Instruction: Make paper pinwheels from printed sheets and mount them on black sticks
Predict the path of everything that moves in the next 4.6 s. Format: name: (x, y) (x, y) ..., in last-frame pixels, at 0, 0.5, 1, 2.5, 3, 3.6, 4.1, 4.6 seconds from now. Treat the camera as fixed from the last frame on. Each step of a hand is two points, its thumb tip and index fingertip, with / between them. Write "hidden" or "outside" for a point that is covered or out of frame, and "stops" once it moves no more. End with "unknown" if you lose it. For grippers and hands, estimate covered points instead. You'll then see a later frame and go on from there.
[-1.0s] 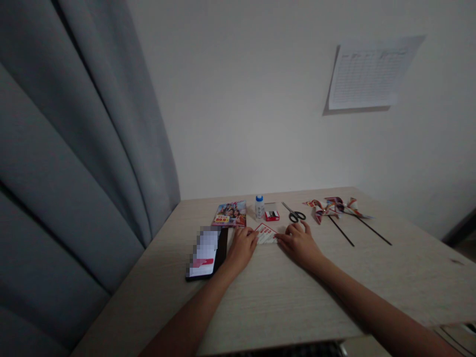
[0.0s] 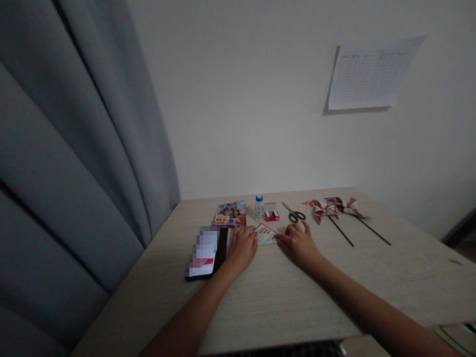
right hand: (279, 240)/(275, 236) (277, 239)/(275, 239) (270, 238)/(268, 231) (273, 242)/(265, 233) (270, 243)/(265, 234) (282, 243)/(270, 230) (286, 243)/(273, 229) (287, 242)/(275, 230)

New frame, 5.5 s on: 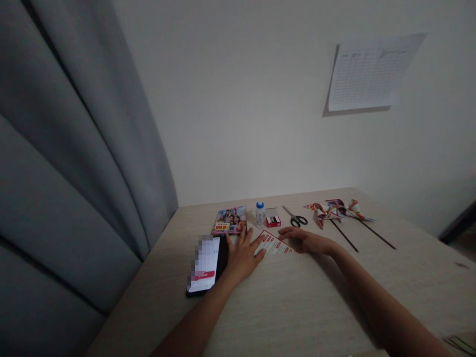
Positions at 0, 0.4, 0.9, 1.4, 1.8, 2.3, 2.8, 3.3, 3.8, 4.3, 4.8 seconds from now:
left hand: (265, 250)/(265, 236) (265, 251)/(264, 236) (267, 252)/(264, 236) (268, 252)/(263, 234) (269, 253)/(263, 235) (263, 255)/(259, 236) (255, 253)/(258, 240) (251, 253)/(252, 235) (245, 255)/(248, 233) (240, 255)/(245, 234) (240, 252)/(242, 232)
right hand: (302, 251)/(281, 241) (284, 248)/(275, 238) (274, 250)/(270, 236) (274, 250)/(270, 236) (273, 252)/(271, 237) (273, 251)/(272, 236) (274, 251)/(272, 236) (274, 250)/(272, 235) (274, 250)/(272, 236) (274, 250)/(272, 236) (279, 248)/(275, 234)

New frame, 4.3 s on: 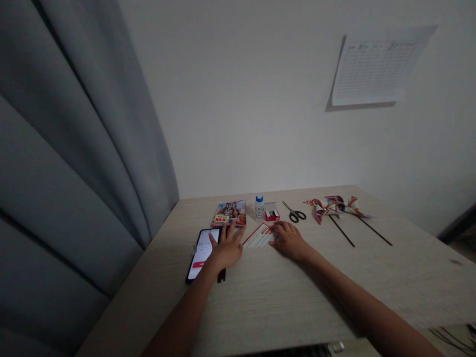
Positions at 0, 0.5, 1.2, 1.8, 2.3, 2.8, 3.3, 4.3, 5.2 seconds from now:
left hand: (238, 246)/(244, 227) (238, 243)/(240, 224) (263, 247)/(264, 232) (262, 247)/(263, 232) (259, 247)/(266, 233) (267, 246)/(265, 236) (267, 246)/(265, 234) (251, 247)/(253, 234) (243, 248)/(251, 234)
right hand: (272, 243)/(270, 229) (276, 241)/(274, 227) (271, 243)/(272, 229) (293, 236)/(283, 224) (290, 236)/(279, 227) (272, 245)/(274, 229) (273, 245)/(273, 229) (285, 244)/(275, 233) (289, 244)/(276, 233)

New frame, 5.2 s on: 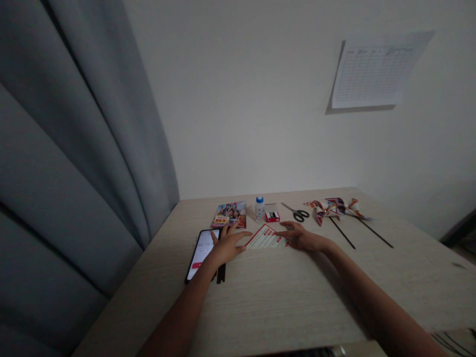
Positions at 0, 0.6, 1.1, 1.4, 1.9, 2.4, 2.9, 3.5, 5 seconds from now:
left hand: (243, 249)/(251, 235) (241, 250)/(246, 228) (266, 249)/(262, 239) (268, 249)/(262, 239) (265, 249)/(260, 227) (255, 249)/(251, 227) (248, 248)/(246, 231) (242, 248)/(243, 233) (253, 248)/(256, 235)
right hand: (289, 246)/(276, 234) (287, 246)/(276, 235) (274, 247)/(274, 231) (272, 248)/(274, 231) (277, 247)/(275, 232) (285, 248)/(275, 233) (290, 247)/(276, 233) (292, 248)/(277, 232) (297, 242)/(282, 233)

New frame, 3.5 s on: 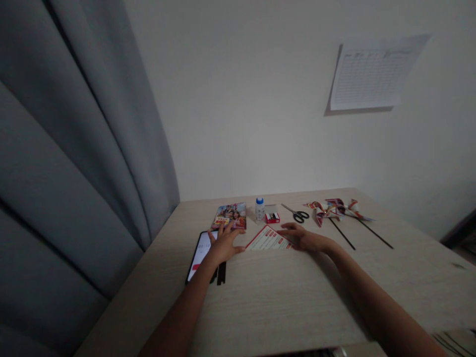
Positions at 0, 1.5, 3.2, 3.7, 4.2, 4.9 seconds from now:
square printed paper sheet: (267, 239) (267, 238) (269, 234) (270, 236) (271, 248) (275, 250)
left hand: (243, 249)/(244, 234) (253, 249)/(257, 236) (254, 241)/(256, 236) (254, 239)/(255, 242) (258, 253)/(255, 241) (261, 258)/(264, 249)
right hand: (292, 249)/(277, 233) (297, 243)/(282, 234) (289, 233)/(287, 235) (289, 240)/(293, 244) (289, 247)/(285, 239) (292, 240)/(283, 238)

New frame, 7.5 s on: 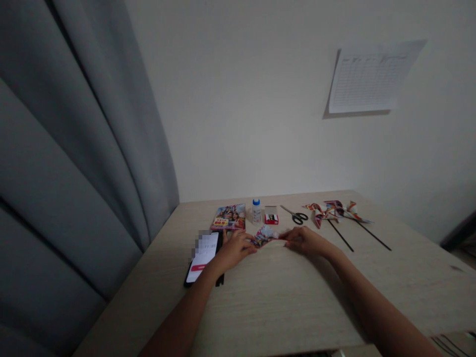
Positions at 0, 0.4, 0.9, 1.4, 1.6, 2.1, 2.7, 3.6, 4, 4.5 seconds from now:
left hand: (257, 251)/(258, 252) (256, 245)/(256, 249) (253, 241)/(258, 229) (258, 246)/(260, 241) (258, 246)/(260, 240) (258, 244)/(260, 238) (260, 245)/(263, 241) (265, 251)/(267, 239) stops
right hand: (286, 245)/(284, 246) (287, 241)/(284, 242) (287, 238)/(284, 239) (283, 240)/(279, 236) (283, 242)/(279, 238) (283, 242)/(280, 235) (284, 240)/(283, 242) (276, 247)/(276, 241) stops

